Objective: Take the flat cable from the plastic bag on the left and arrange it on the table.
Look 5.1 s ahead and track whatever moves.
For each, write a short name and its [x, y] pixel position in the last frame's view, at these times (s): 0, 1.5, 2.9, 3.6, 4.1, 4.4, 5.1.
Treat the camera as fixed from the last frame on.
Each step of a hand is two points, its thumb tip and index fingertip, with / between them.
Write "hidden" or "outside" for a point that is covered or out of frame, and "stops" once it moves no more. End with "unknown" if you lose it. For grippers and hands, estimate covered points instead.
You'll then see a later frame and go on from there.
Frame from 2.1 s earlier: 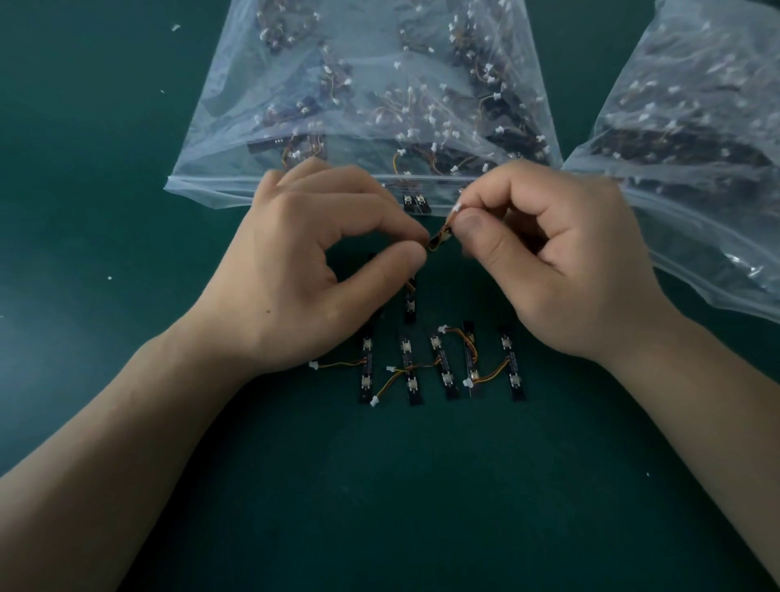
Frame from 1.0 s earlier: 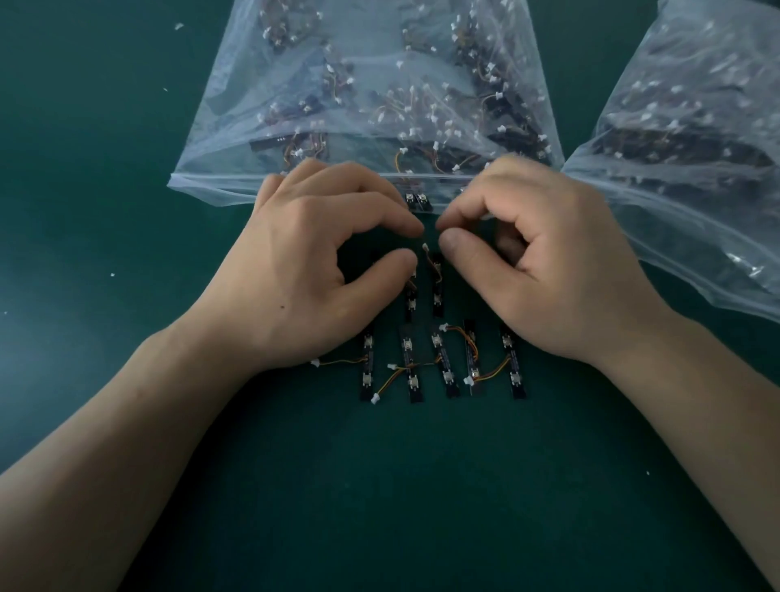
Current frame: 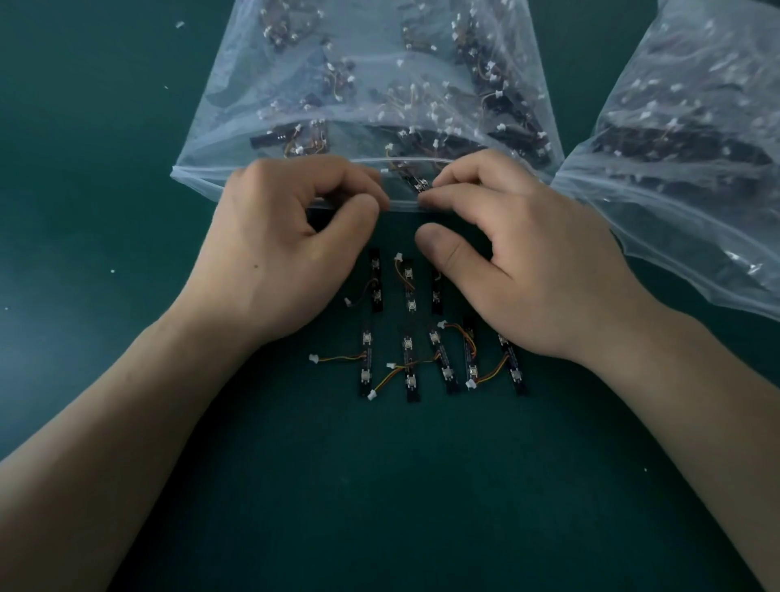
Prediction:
black flat cable with orange wire: [438, 284] [438, 284] [438, 284] [438, 284] [452, 281] [457, 281] [439, 282]
black flat cable with orange wire: [412, 178] [433, 199] [473, 262] [457, 259] [449, 260] [446, 265] [446, 252]
left hand: [359, 197]/[386, 204] [404, 234]/[418, 190] [377, 193]/[371, 226] [389, 195]/[406, 193] [384, 196]/[404, 192] [387, 200]/[407, 194] [391, 210]/[403, 191]
right hand: [424, 220]/[420, 191] [463, 213]/[453, 209] [500, 248]/[458, 240] [466, 255]/[460, 256] [459, 249]/[454, 251] [445, 254]/[444, 250] [459, 235]/[460, 239]

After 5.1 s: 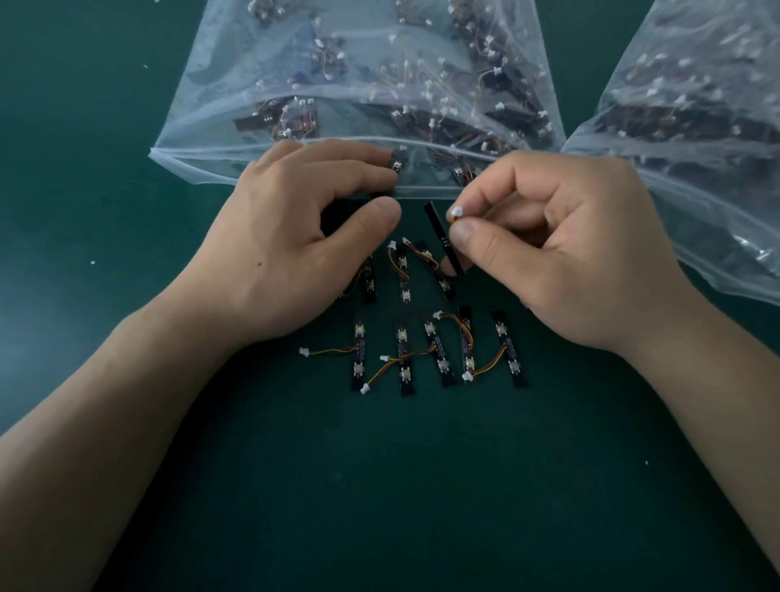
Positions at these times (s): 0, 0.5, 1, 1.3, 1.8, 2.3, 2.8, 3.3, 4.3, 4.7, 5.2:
black flat cable with orange wire: [444, 239] [451, 237] [457, 261] [458, 274] [460, 281] [451, 270] [454, 261] stops
black flat cable with orange wire: [395, 170] [395, 170] [395, 170] [395, 170] [395, 170] [395, 170] [395, 170] [396, 173] [391, 167] [397, 183] [463, 188]
left hand: [386, 195]/[398, 176] [386, 197]/[398, 175] [386, 197]/[398, 175] [389, 197]/[398, 175] [387, 200]/[400, 175] [389, 200]/[401, 175] [390, 201]/[400, 176] [392, 206]/[401, 176] [383, 189]/[388, 157] [381, 181]/[396, 156] [347, 162]/[373, 145]
right hand: [457, 221]/[458, 225] [460, 226]/[465, 229] [461, 262]/[463, 266] [453, 273]/[449, 274] [470, 269]/[442, 249] [451, 267]/[453, 274] [443, 252]/[451, 259] [467, 211]/[472, 233] [470, 196]/[459, 211] [450, 219]/[453, 201] [488, 189]/[496, 201]

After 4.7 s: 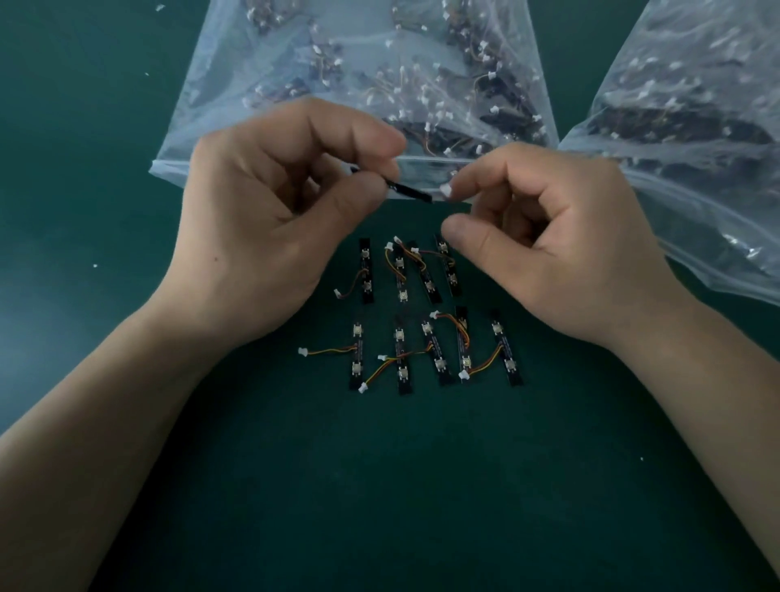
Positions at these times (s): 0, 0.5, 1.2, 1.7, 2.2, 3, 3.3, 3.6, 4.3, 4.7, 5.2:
black flat cable with orange wire: [392, 186] [458, 190] [476, 187] [487, 218] [511, 264] [496, 261] [499, 259] [494, 268] stops
left hand: [377, 183]/[391, 159] [344, 165]/[369, 149] [364, 190]/[390, 155] [374, 202]/[398, 172] [404, 223]/[420, 199] [406, 225]/[421, 202] [406, 224]/[422, 201] [403, 219]/[422, 194] [308, 143]/[329, 173] [328, 149]/[353, 174] [336, 159]/[374, 163]
right hand: [445, 221]/[449, 203] [482, 191]/[490, 202] [479, 187]/[503, 196] [499, 219]/[496, 219] [507, 249]/[494, 241] [488, 251]/[490, 237] [492, 258]/[500, 216] [489, 255]/[482, 248] [529, 209]/[508, 238] [521, 268]/[492, 253] [531, 234]/[529, 242]

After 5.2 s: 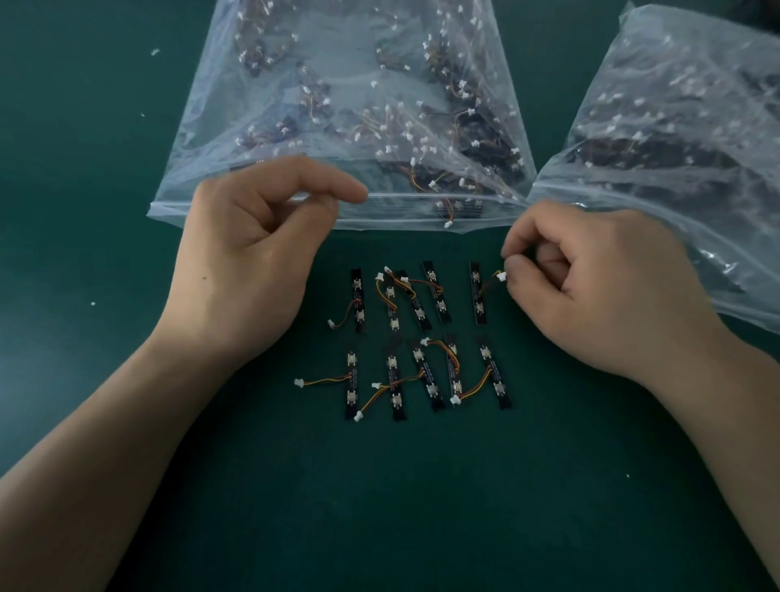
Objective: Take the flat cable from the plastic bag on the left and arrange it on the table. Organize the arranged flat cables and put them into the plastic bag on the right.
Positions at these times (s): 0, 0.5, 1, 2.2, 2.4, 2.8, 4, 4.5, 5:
left hand: [327, 197]/[364, 201] [326, 206]/[365, 207] [324, 208]/[359, 213] [329, 212]/[366, 217] [327, 212]/[364, 217] [329, 213]/[366, 221] [325, 349]/[340, 296] [353, 366]/[344, 297] [364, 371]/[345, 297]
right hand: [514, 261]/[513, 268] [510, 262]/[512, 268] [515, 254]/[505, 254] [516, 256]/[503, 254] [516, 256]/[503, 254] [517, 255]/[503, 253] [522, 341]/[491, 298] [498, 382]/[479, 300] [474, 393]/[475, 302]

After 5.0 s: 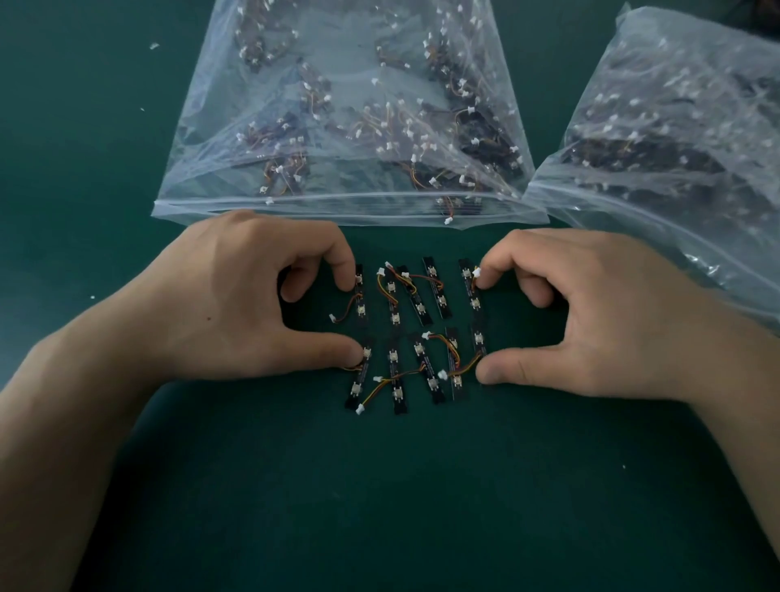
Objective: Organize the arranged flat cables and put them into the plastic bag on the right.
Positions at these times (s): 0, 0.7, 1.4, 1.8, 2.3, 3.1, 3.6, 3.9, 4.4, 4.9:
bunch of black flat cables: [417, 333] [415, 333] [422, 334] [423, 335] [424, 334] [433, 324] [433, 325] [441, 311] [446, 313] [449, 322]
left hand: [367, 364]/[347, 291] [369, 357]/[352, 289] [383, 335]/[377, 316] [367, 374]/[392, 317] [402, 378]/[390, 314] [422, 341]/[407, 316] [400, 297]/[439, 269] [394, 284]/[401, 270] [397, 327]/[408, 322] [401, 334]/[412, 332]
right hand: [476, 385]/[476, 297] [457, 358]/[509, 302] [472, 334]/[449, 297] [464, 354]/[448, 303] [456, 358]/[449, 301] [465, 330]/[446, 304] [391, 401]/[474, 342] [453, 343]/[470, 321] [474, 284]/[487, 279] [475, 372]/[452, 282]

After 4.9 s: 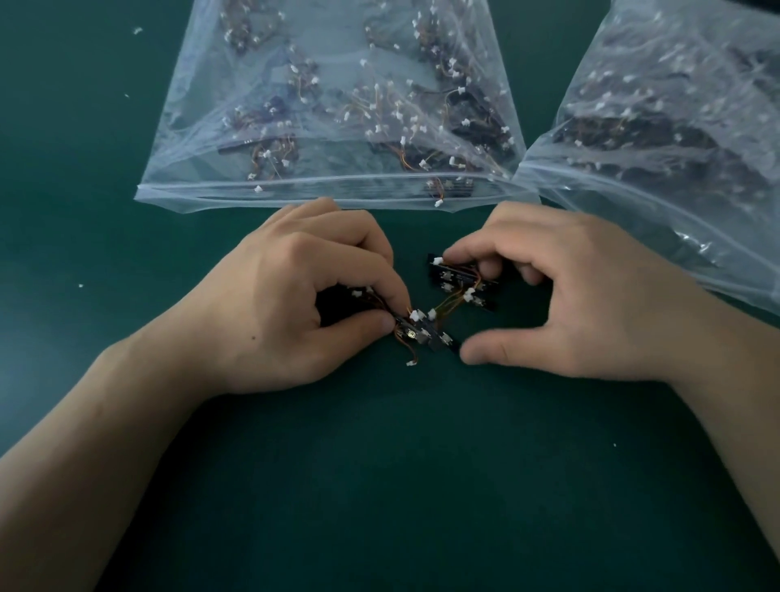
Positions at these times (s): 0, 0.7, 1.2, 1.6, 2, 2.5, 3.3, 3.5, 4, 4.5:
bunch of black flat cables: [439, 305] [437, 310] [437, 310] [434, 307] [429, 293] [430, 293] [424, 281] [425, 275] [418, 272] [405, 282]
left hand: [391, 318]/[402, 316] [397, 337]/[409, 331] [418, 332]/[425, 283] [424, 317]/[425, 250] [427, 309]/[425, 274] [412, 302]/[421, 274] [402, 277]/[413, 238] [409, 283]/[413, 254] [413, 300]/[426, 259] [415, 296]/[421, 263]
right hand: [464, 354]/[442, 265] [462, 339]/[446, 251] [460, 301]/[447, 284] [445, 372]/[437, 297] [444, 304]/[432, 274] [423, 329]/[425, 261] [436, 285]/[455, 280] [444, 276]/[458, 273] [441, 273]/[448, 271] [422, 292]/[436, 291]

